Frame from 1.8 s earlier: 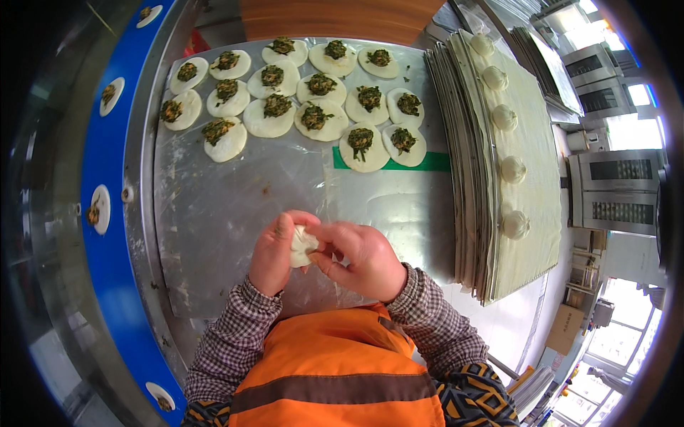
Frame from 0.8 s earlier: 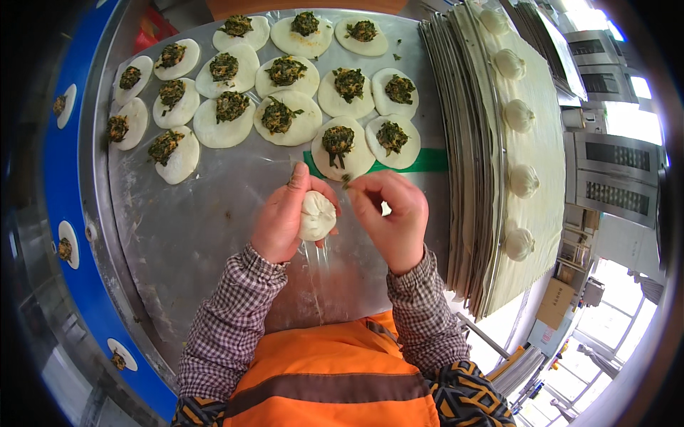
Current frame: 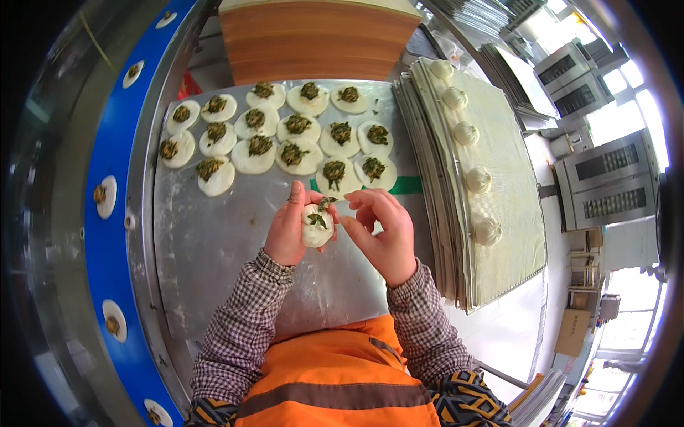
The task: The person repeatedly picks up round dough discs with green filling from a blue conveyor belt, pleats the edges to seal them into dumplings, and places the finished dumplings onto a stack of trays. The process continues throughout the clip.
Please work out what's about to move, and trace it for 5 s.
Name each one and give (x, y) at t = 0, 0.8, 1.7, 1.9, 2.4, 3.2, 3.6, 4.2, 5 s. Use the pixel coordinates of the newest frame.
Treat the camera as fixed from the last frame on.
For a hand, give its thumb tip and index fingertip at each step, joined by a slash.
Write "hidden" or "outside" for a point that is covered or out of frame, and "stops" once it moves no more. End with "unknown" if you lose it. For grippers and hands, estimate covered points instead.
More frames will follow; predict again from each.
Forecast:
white pleated dumpling with green garnish: (316, 225) (334, 215) (491, 279) stops
dough wrapper with green filling: (337, 177) (337, 177) (317, 176) (322, 178) (335, 187) (338, 177) (316, 207) (294, 261) (292, 270)
left hand: (291, 180)/(329, 203) (314, 175)/(343, 186) (325, 161)/(308, 152) (333, 169)/(311, 154) (327, 194)/(311, 185) (351, 179)/(333, 168) (326, 208)/(313, 186) (285, 261)/(284, 238) (293, 269)/(289, 246)
right hand: (340, 224)/(349, 205) (336, 248)/(346, 194) (495, 296)/(522, 274) (433, 225)/(435, 207) (347, 162)/(336, 159) (347, 156)/(336, 147) (337, 181)/(319, 173) (316, 243)/(302, 231) (304, 261)/(307, 257)

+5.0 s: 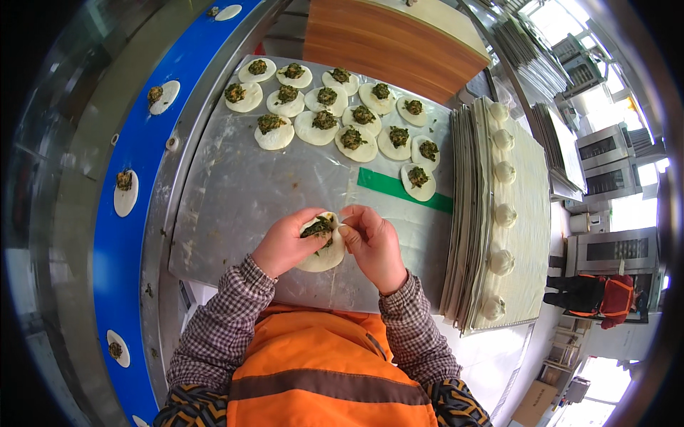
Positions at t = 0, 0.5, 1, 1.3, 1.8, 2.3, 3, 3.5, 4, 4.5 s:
left hand: (326, 237)/(328, 216) (330, 238)/(337, 226) (328, 250)/(336, 233) (329, 239)/(338, 222) (329, 242)/(340, 229) (327, 253)/(337, 241) (328, 226)/(342, 230) (298, 200)/(321, 225) (315, 214)/(323, 220) (319, 212)/(326, 220)
right hand: (341, 232)/(344, 230) (345, 235)/(349, 229) (342, 242)/(342, 236) (344, 239)/(344, 233) (340, 246)/(342, 241) (339, 248)/(342, 243) (338, 242)/(339, 238) (330, 234)/(333, 225) stops

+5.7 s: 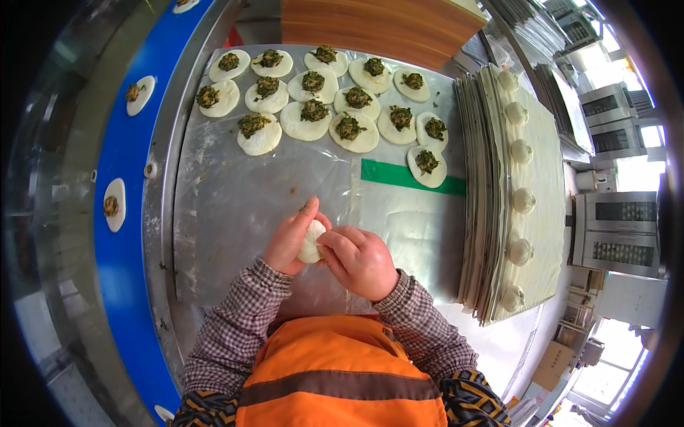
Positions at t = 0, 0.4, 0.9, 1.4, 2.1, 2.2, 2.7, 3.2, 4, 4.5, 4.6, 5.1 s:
dough wrapper with green filling: (311, 242) (324, 192) (328, 162) (335, 195) (492, 246) (567, 184) (519, 101) (527, 97) stops
dough wrapper with green filling: (353, 131) (353, 131) (353, 131) (353, 131) (353, 131) (353, 131) (353, 131) (345, 139) (348, 164) (316, 223) (318, 227) (313, 245)
left hand: (309, 197)/(326, 225) (313, 153)/(335, 173) (308, 129)/(338, 152) (313, 143)/(348, 178) (398, 173)/(415, 155) (362, 149)/(356, 136) (327, 138)/(321, 113) (336, 145)/(324, 124) (344, 150)/(349, 144) (323, 219)/(317, 198) (325, 224)/(319, 202) (321, 238)/(329, 221)
right hand: (321, 255)/(319, 236) (342, 187)/(342, 178) (368, 137)/(370, 135) (355, 201)/(351, 189) (472, 264)/(498, 222) (546, 194)/(558, 164) (515, 96)/(522, 91) (566, 124)/(571, 108) (439, 222)/(440, 206) (338, 218)/(340, 214) (340, 218)/(340, 214) (336, 230)/(338, 225)

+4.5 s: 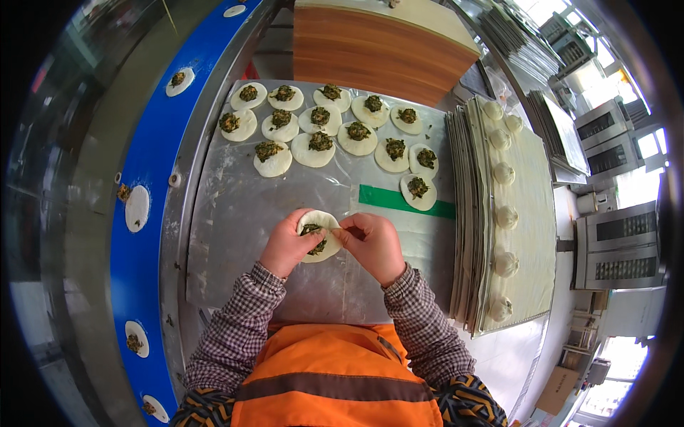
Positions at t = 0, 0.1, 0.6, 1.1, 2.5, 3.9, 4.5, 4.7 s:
dough wrapper with green filling: (317, 236) (319, 239) (314, 254) (318, 263) (317, 244) (315, 252) (306, 241) (306, 242)
left hand: (324, 232)/(319, 215) (325, 237)/(322, 218) (321, 247)/(329, 235) (324, 262)/(328, 249) (317, 237)/(323, 234) (320, 242)/(331, 234) (288, 212)/(314, 230) (289, 207)/(319, 232)
right hand: (337, 232)/(339, 229) (338, 231)/(339, 228) (335, 242)/(337, 238) (334, 249)/(333, 243) (332, 246)/(332, 244) (328, 246)/(329, 239) (319, 244)/(320, 232) (314, 247)/(317, 235)

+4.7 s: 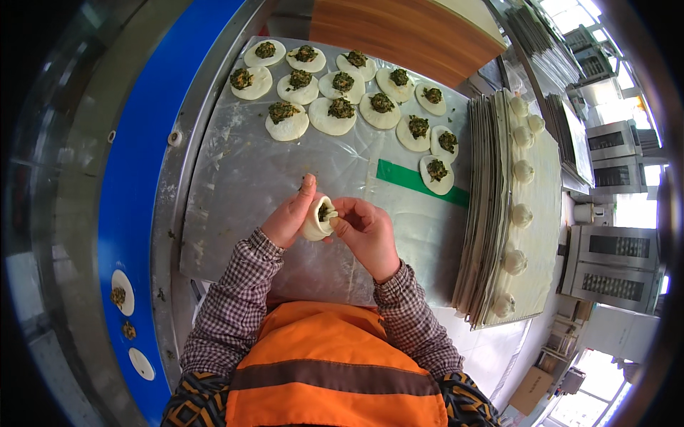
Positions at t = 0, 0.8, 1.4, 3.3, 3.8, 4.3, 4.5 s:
dough wrapper with green filling: (320, 217) (315, 225) (314, 228) (272, 233) (276, 224) (283, 246) (295, 249)
left hand: (304, 176)/(332, 206) (314, 191)/(331, 209) (313, 205)/(330, 203) (245, 179)/(287, 228) (242, 178)/(280, 203) (249, 194)/(291, 227) (258, 200)/(312, 221)
right hand: (330, 224)/(333, 210) (328, 230)/(334, 217) (335, 234)/(336, 221) (321, 184)/(321, 172) (302, 196)/(301, 190) (292, 265)/(287, 251) (305, 289)/(307, 254)

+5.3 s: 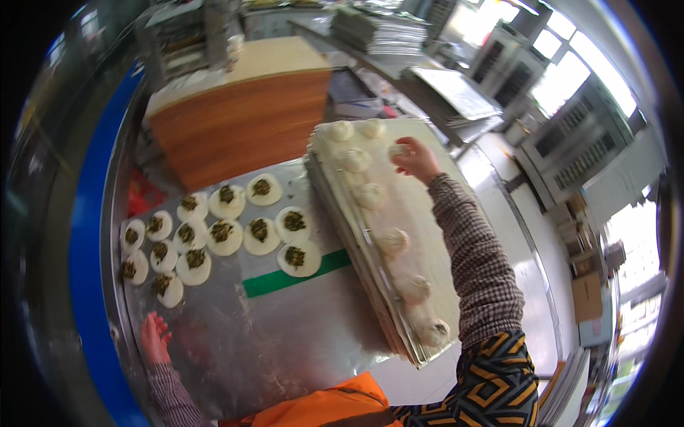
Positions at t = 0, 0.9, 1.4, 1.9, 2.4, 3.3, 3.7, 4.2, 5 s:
dough wrapper with green filling: (400, 155) (383, 159) stops
dough wrapper with green filling: (168, 288) (171, 288) (170, 364) (182, 383) (186, 378) (195, 375) (196, 371) (202, 372) (202, 368)
left hand: (149, 311)/(156, 310) (182, 286)/(169, 280) (175, 348)/(179, 335) (200, 366)/(199, 350) (201, 363)/(205, 351) (214, 363)/(215, 351) (209, 361)/(214, 349) (218, 361)/(219, 349) (214, 357)/(220, 345)
right hand: (395, 159)/(397, 145) (407, 193)/(395, 164) (187, 338)/(189, 331) (199, 358)/(199, 353) (210, 358)/(210, 353) (219, 359)/(216, 353) (223, 358)/(223, 355) stops

